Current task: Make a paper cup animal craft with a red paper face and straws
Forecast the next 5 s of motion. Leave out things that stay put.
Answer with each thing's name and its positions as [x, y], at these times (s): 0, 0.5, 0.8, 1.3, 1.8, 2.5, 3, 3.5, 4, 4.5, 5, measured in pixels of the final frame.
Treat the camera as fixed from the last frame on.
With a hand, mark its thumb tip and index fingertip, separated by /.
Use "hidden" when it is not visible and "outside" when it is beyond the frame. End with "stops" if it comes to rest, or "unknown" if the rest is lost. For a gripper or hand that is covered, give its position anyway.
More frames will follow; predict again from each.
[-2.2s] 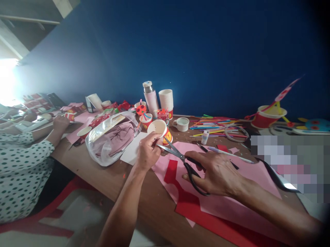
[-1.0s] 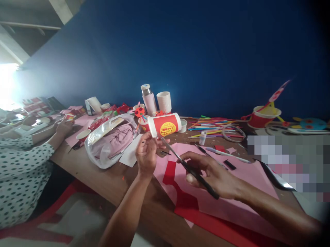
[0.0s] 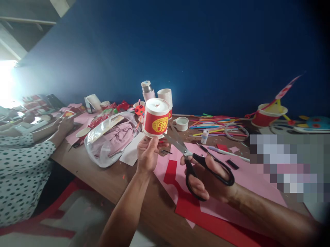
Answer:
red paper cup with yellow emblem: [156, 118] [138, 142] [144, 142] [154, 142] [152, 145] [164, 131] [161, 131] [153, 127] [156, 136] [156, 141] [157, 134]
black-handled scissors: [191, 157] [188, 162] [184, 162] [189, 149] [197, 157] [195, 156] [191, 156] [196, 150] [195, 153] [196, 155] [194, 158]
right hand: [205, 154]/[181, 164] [190, 182]/[182, 164] [190, 181]/[182, 160] [198, 159]/[189, 147] [206, 164]/[191, 164] [199, 168]/[190, 154] [200, 168]/[192, 158] [206, 149]/[196, 161] [197, 163]/[191, 148] [201, 163]/[190, 159] [198, 166]/[191, 162]

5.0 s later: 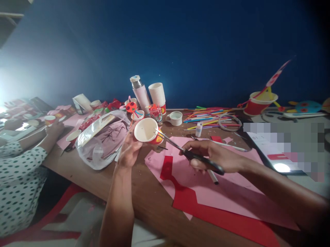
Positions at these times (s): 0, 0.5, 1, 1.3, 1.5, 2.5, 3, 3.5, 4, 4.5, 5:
red paper cup with yellow emblem: [148, 132] [154, 128] [150, 123] [148, 130] [148, 128] [151, 134] [150, 135] [157, 135] [178, 141] [186, 153] [155, 133]
black-handled scissors: [187, 154] [186, 151] [187, 154] [185, 153] [187, 152] [191, 147] [189, 147] [199, 127] [197, 130] [199, 128] [195, 130]
left hand: [143, 142]/[140, 122] [146, 136]/[142, 123] [133, 134]/[139, 126] [141, 136]/[141, 125] [143, 136]/[140, 124] [139, 138]/[142, 126] [149, 142]/[145, 124] [160, 147]/[144, 124] [178, 155]/[166, 132] [184, 170]/[180, 136] [162, 142]/[155, 128]
right hand: [190, 162]/[184, 158] [188, 160]/[183, 148] [189, 165]/[180, 156] [191, 167]/[183, 154] [192, 161]/[184, 150] [194, 156]/[186, 144] [192, 156]/[184, 148] [201, 133]/[192, 133] [190, 146]/[189, 133] [195, 143]/[190, 131] [198, 138]/[187, 137]

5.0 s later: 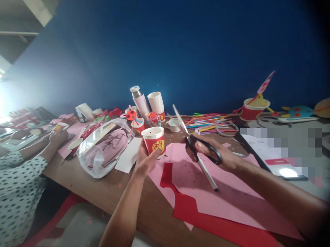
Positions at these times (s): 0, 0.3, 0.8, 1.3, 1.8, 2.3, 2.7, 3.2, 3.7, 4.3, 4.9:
red paper cup with yellow emblem: [154, 141] [146, 140] [148, 140] [149, 139] [145, 137] [157, 125] [154, 134] [153, 130] [149, 128] [153, 139] [150, 139]
black-handled scissors: [191, 138] [186, 156] [184, 160] [183, 161] [180, 160] [182, 152] [182, 154] [182, 154] [182, 154] [183, 150] [189, 152]
left hand: [161, 149]/[154, 135] [152, 144]/[146, 133] [155, 146]/[149, 135] [158, 148]/[146, 133] [157, 148]/[143, 133] [137, 142]/[133, 135] [143, 138]/[147, 139] [146, 141]/[146, 141] [147, 143]/[148, 141] [136, 137]/[151, 136] [154, 151]/[147, 135]
right hand: [193, 145]/[184, 144] [194, 166]/[182, 164] [189, 170]/[187, 171] [186, 174]/[180, 168] [192, 156]/[173, 173] [188, 163]/[182, 150] [191, 159]/[183, 152] [184, 160]/[176, 159] [192, 149]/[172, 161] [190, 158]/[180, 146] [202, 148]/[185, 164]

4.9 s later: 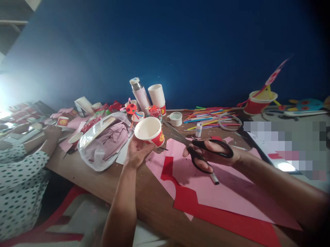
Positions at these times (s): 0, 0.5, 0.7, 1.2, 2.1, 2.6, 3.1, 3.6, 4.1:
red paper cup with yellow emblem: [150, 132] [153, 137] [148, 135] [167, 138] [149, 133] [150, 132] [154, 135] [145, 132] [140, 130]
black-handled scissors: [192, 145] [198, 139] [197, 140] [186, 149] [183, 158] [183, 165] [185, 170] stops
white marker: [213, 178] [213, 178] [213, 178] [213, 178] [213, 178] [213, 178] [213, 178] [210, 173] [212, 147]
left hand: [154, 145]/[147, 129] [153, 147]/[137, 129] [152, 147]/[133, 129] [162, 146]/[158, 123] [157, 142]/[145, 127] [158, 143]/[147, 129] [160, 145]/[150, 132] [154, 137]/[144, 127] [150, 135]/[141, 128]
right hand: [205, 141]/[187, 158] [219, 133]/[200, 153] [202, 143]/[194, 150] [189, 153]/[188, 148] [193, 166]/[189, 159] [188, 173]/[186, 166] [189, 180]/[191, 181] [202, 157]/[216, 160] [213, 144]/[213, 145]

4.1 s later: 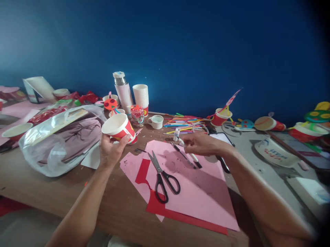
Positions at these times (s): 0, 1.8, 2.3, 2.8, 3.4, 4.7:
red paper cup with yellow emblem: [119, 129] hidden [155, 155] [159, 149] [162, 140] [162, 139]
white marker: [189, 152] [175, 148] [171, 144] [181, 133] [183, 133] [158, 149]
black marker cap: hidden [167, 151] [162, 146] [171, 135] [173, 134] [142, 143]
right hand: [188, 148]/[188, 150] [172, 155]/[168, 155] [165, 151]/[164, 151] [174, 141]/[173, 142] [175, 140]/[173, 140] [163, 150]/[162, 154]

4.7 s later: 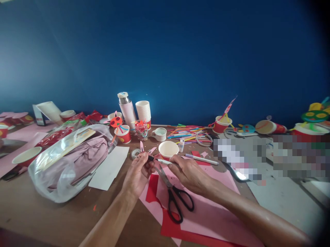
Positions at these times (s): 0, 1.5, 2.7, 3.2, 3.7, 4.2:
white marker: [167, 163] [165, 166] [174, 170] [195, 191] stops
black marker cap: [151, 158] [158, 163] [165, 165] [178, 176] stops
black and clear pen: [198, 172] [198, 172] [198, 172] [198, 172] [190, 166] [199, 156]
thin pen cap with black clip: hidden hidden hidden hidden [150, 167] [154, 160]
left hand: [149, 154]/[148, 157] [158, 158]/[155, 162] [148, 154]/[154, 152] [141, 159]/[145, 159] [149, 169]/[152, 167] [152, 161]/[155, 158]
right hand: [172, 164]/[171, 167] [169, 166]/[173, 175] [178, 169]/[183, 180] [193, 171]/[199, 180] [197, 167]/[200, 169] [209, 157]/[208, 160]

